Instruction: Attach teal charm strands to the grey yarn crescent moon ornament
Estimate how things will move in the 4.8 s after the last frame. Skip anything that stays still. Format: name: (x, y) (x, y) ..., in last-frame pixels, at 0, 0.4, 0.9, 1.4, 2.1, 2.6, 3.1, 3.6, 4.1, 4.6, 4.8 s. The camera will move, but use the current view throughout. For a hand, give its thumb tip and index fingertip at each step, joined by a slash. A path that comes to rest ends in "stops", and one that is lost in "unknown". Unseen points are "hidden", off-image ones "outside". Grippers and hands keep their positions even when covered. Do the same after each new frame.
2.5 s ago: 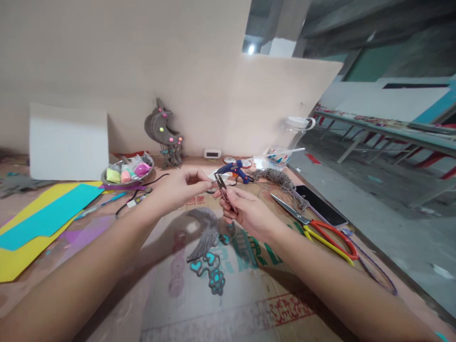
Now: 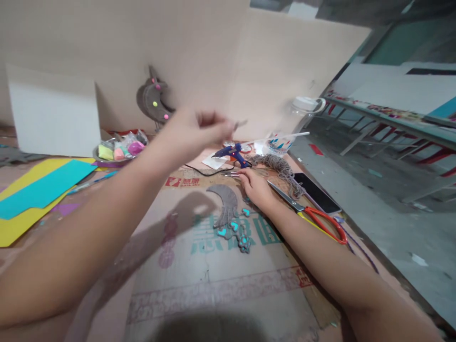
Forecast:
short grey yarn piece: (240, 123) (218, 191) (218, 198) (215, 194) (219, 197) (218, 200) (220, 197) (219, 197) (219, 199) (221, 205) (219, 203)
left hand: (233, 130)/(229, 141) (216, 191)/(217, 197) (217, 195)/(219, 200) (214, 187)/(215, 193) (218, 196)/(218, 204) (218, 197)/(219, 204) (219, 199)/(221, 194) (216, 195)/(217, 199) (218, 199)/(221, 199) (219, 211)/(221, 215) (222, 220)/(222, 224)
right hand: (241, 174)/(236, 173) (223, 193)/(221, 190) (222, 194)/(221, 196) (220, 197)/(219, 199) (221, 196)/(216, 191) (219, 198)/(218, 198) (223, 194)/(223, 196) (223, 196)/(223, 197) (223, 196)/(222, 198) (235, 178)/(236, 172) (243, 174)/(242, 172)

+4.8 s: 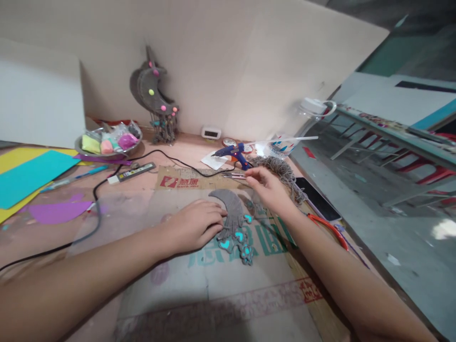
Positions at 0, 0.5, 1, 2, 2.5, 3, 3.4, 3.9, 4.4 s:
short grey yarn piece: (220, 208) (214, 201) (212, 201) (208, 200) (208, 196) stops
grey yarn crescent moon with teal charms: (234, 219) (222, 234) (224, 238) stops
blue hot glue gun: (233, 152) (233, 152) (233, 152) (246, 148) (253, 181) (240, 202) (239, 205) stops
left hand: (223, 228)/(223, 232) (212, 201)/(211, 204) (209, 201)/(207, 203) (207, 195)/(206, 202) stops
right hand: (247, 177)/(245, 175) (229, 214)/(226, 220) (252, 181)/(249, 174) (241, 158)/(244, 158) (249, 188)/(252, 197) (238, 210)/(237, 207) (236, 213)/(236, 207) stops

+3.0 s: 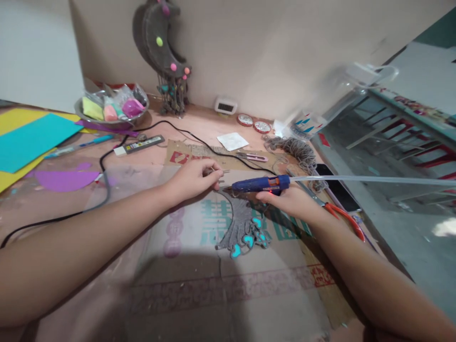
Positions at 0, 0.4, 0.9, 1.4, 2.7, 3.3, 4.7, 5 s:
blue hot glue gun: (262, 185) (261, 188) (260, 190) (259, 188) hidden hidden (258, 195) (263, 192)

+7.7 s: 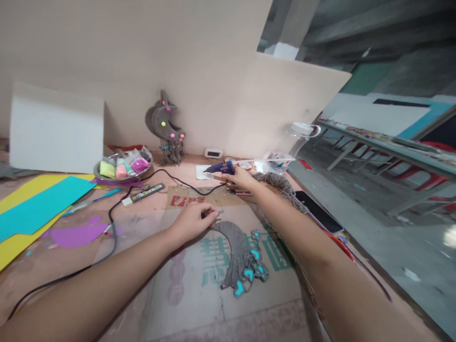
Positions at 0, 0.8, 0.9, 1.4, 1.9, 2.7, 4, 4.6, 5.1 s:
small pink thread snips: (240, 193) (240, 193) (240, 193) (240, 193) (240, 193) (240, 193) (242, 183) (243, 212) (231, 225)
short grey yarn piece: (219, 214) (225, 218) (224, 218) (221, 221) (220, 225) stops
right hand: (222, 175)/(224, 172) (231, 217)/(229, 217) (231, 220)/(228, 220) (229, 224)/(227, 223) (229, 228)/(223, 228) (228, 230)/(220, 229) (245, 186)/(242, 184) (244, 215)/(238, 207) (237, 228)/(232, 222)

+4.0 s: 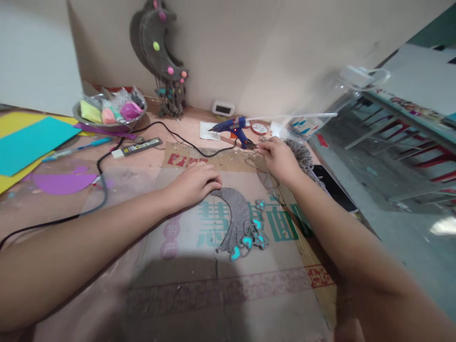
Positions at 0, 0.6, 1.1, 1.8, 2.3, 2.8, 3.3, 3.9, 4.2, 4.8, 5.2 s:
small pink thread snips: (255, 147) (252, 179) (235, 191) (231, 191) (230, 192) (230, 192) (229, 192) (229, 192) (230, 193) (237, 196) (236, 196)
short grey yarn piece: (219, 189) (220, 190) (220, 189) (220, 190) (221, 189) hidden hidden hidden hidden (215, 180) (215, 180)
left hand: (221, 183)/(219, 187) (221, 183)/(219, 186) (222, 183)/(219, 185) (222, 184)/(219, 186) (221, 184)/(220, 186) (213, 185)/(217, 189) (219, 193)/(218, 188) (217, 188)/(224, 189) (216, 189)/(223, 190) (210, 163)/(207, 159) (211, 164)/(210, 169)
right hand: (258, 150)/(254, 148) (253, 182)/(247, 172) (242, 195)/(237, 188) (238, 196)/(235, 190) (239, 196)/(236, 190) (238, 197)/(235, 190) (238, 197)/(235, 191) (238, 198)/(234, 191) (239, 198)/(236, 190) (235, 200)/(231, 189) (233, 202)/(230, 189)

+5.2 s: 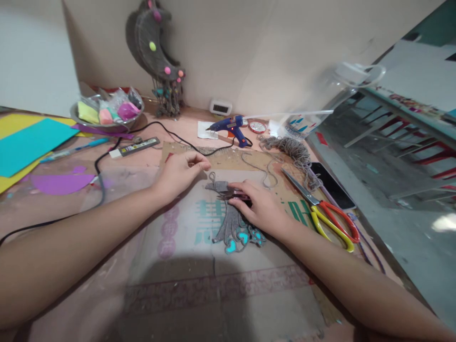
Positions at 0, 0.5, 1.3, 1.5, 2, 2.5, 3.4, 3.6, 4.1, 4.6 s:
small pink thread snips: (234, 195) (232, 196) (233, 195) (244, 179) (246, 172) stops
short grey yarn piece: (212, 178) (216, 181) (214, 177) (214, 179) (226, 175) (228, 180) stops
grey yarn crescent moon with teal charms: (233, 219) (232, 219) (233, 219) (234, 211) (242, 215) (245, 222) (245, 224) stops
left hand: (208, 163)/(208, 168) (221, 177)/(211, 179) (208, 172)/(213, 169) (209, 183)/(209, 182) (221, 188)/(221, 186) (226, 192)/(226, 197) (225, 190)/(222, 198) stops
right hand: (230, 200)/(228, 188) (230, 201)/(228, 189) (231, 201)/(228, 190) (244, 184)/(239, 174) (236, 185)/(230, 179) (235, 191)/(229, 186) (235, 191)/(228, 185) (236, 190)/(232, 180) (239, 198)/(230, 194) (239, 197)/(230, 192)

